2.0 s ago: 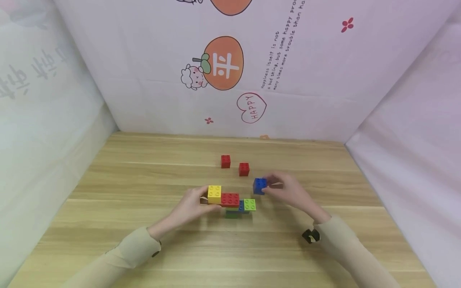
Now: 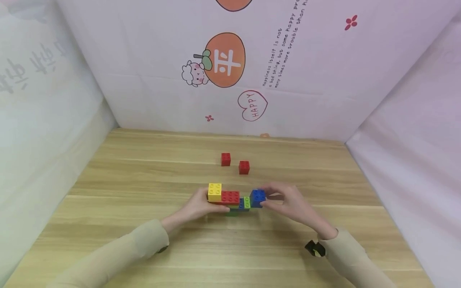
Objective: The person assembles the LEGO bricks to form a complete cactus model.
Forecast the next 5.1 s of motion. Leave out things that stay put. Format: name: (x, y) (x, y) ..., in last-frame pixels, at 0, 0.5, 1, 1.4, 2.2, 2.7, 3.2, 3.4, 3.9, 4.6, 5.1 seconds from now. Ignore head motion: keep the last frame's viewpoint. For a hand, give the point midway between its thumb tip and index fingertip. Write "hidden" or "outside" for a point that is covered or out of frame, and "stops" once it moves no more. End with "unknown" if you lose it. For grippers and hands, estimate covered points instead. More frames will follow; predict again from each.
right hand: (266, 198) (265, 198) (265, 198) (264, 198) (264, 199) (267, 194) (263, 177) (260, 173) (256, 166) stops

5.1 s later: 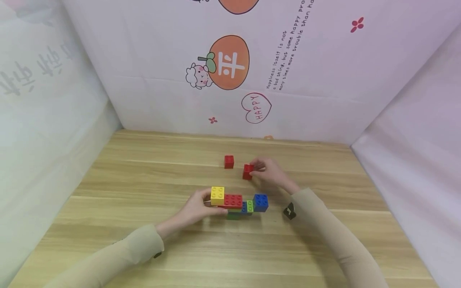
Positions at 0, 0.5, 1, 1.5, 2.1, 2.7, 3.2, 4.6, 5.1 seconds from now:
red square LEGO brick: (248, 172) (248, 172) (246, 176) (246, 185) (241, 193) (238, 195) stops
right hand: (257, 169) (257, 171) (256, 176) (256, 185) (250, 193) (248, 197) (247, 196) (246, 196) (244, 195)

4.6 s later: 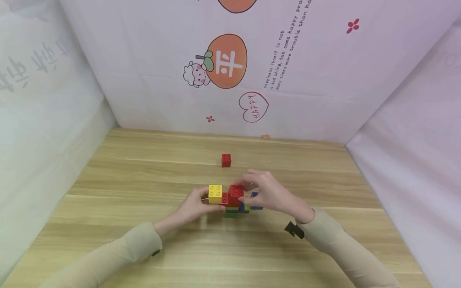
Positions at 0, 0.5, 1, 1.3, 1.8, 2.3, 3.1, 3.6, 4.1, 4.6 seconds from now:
right hand: (244, 194) (241, 193) (242, 193) (243, 194) (244, 195) (248, 170) (239, 158) (234, 159) (237, 158) (243, 161)

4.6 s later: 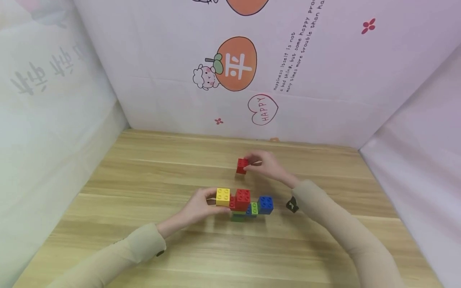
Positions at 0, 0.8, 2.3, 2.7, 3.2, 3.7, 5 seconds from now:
red square LEGO brick: (242, 166) (250, 173) (247, 190) stops
right hand: (251, 164) (261, 173) (257, 191) (256, 192) (255, 193) (254, 192) (276, 205)

